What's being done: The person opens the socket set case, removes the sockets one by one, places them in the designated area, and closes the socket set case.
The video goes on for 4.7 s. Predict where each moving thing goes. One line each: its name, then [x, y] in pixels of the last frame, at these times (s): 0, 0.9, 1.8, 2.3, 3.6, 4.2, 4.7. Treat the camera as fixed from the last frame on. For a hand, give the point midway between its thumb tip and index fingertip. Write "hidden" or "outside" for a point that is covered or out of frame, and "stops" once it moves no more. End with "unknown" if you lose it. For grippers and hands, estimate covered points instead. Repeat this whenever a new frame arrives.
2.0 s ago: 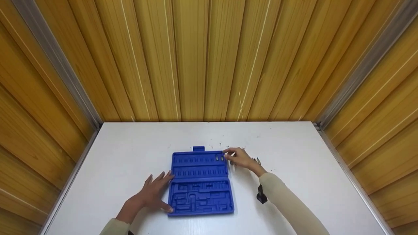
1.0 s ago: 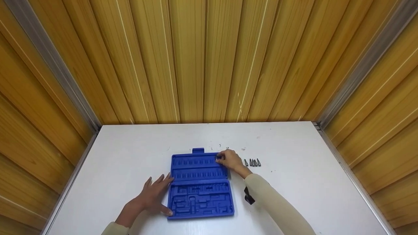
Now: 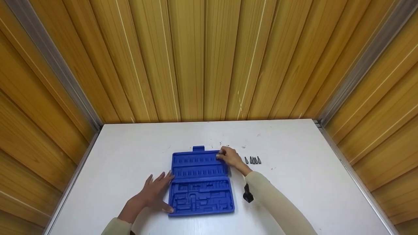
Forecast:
small metal socket bit: [219, 155] [236, 151] [261, 152] [265, 158] [261, 160] stops
right hand: [222, 158] [239, 152] [263, 155] [269, 158] [264, 159] [241, 157] [227, 158]

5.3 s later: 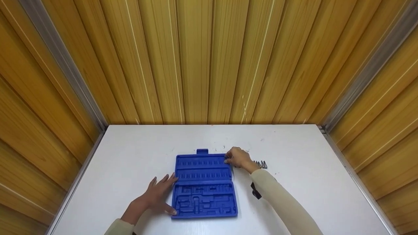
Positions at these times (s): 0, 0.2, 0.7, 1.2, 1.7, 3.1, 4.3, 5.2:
small metal socket bit: [227, 160] [227, 159] [227, 159] [227, 159] [228, 156] [247, 156] [270, 164] [270, 165]
right hand: [228, 161] [228, 162] [229, 162] [229, 163] [231, 158] [250, 158] [274, 166] [274, 167]

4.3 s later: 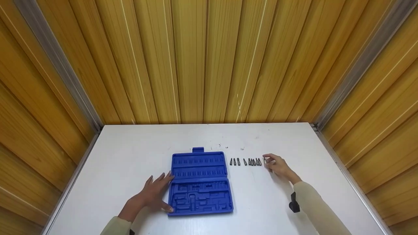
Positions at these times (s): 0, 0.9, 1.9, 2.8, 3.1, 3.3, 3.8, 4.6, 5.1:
blue plastic socket set case: [200, 181] [200, 181] [199, 182] [199, 176] [198, 166] [199, 165] [199, 168] [199, 169] [198, 164]
left hand: [177, 194] [177, 195] [177, 169] [177, 155] [176, 148] [175, 147] [176, 156] [182, 175] [182, 168]
right hand: [269, 163] [269, 163] [227, 161] [227, 150] [228, 142] [228, 144] [226, 155] [225, 174] [225, 168]

